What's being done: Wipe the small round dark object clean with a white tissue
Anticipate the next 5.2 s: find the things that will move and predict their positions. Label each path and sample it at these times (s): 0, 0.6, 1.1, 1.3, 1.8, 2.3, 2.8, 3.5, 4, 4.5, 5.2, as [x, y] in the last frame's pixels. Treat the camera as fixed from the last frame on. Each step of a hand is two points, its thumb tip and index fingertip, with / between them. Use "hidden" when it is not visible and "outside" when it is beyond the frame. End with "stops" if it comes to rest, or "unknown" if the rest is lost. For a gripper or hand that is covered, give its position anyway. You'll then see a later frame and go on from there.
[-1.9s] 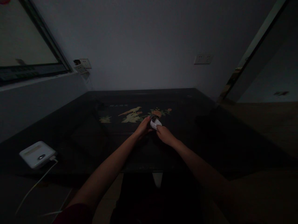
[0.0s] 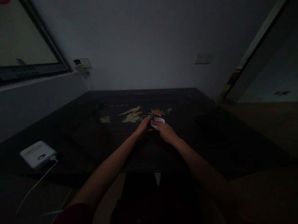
left hand: [151, 116]/[153, 118] [151, 116]/[154, 118] [151, 116]/[153, 118] [151, 116]/[153, 118] [151, 116]/[154, 118] [153, 118]/[155, 115] [158, 130]/[156, 117] [155, 122]/[154, 118] [150, 117]/[153, 120] stops
right hand: [159, 129]/[151, 125] [157, 130]/[151, 125] [152, 129]/[149, 124] [153, 130]/[150, 129] [158, 129]/[152, 126] [160, 128]/[154, 125] [157, 126]/[154, 126] [157, 124]/[152, 122] [159, 129]/[154, 125] [158, 130]/[149, 126] [155, 132]/[149, 125]

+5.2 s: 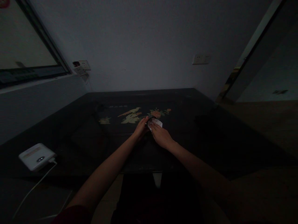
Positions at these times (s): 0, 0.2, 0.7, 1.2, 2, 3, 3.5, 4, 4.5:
right hand: [154, 132]/[149, 125] [154, 134]/[147, 128] [150, 132]/[146, 130] [155, 131]/[149, 127] [147, 134]/[144, 127] [155, 130]/[150, 126] [150, 134]/[147, 129] [149, 134]/[146, 130] [156, 130]/[150, 126]

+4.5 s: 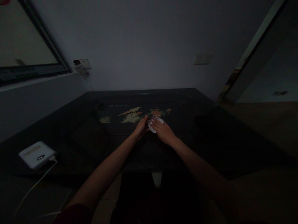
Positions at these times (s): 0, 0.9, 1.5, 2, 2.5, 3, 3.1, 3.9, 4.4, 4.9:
right hand: [156, 130]/[150, 126] [149, 131]/[146, 130] [154, 131]/[148, 127] [155, 131]/[149, 126] [151, 130]/[148, 130] [156, 131]/[148, 127] [156, 130]/[149, 126] [150, 131]/[147, 129] [153, 130]/[148, 128] [153, 129]/[147, 125]

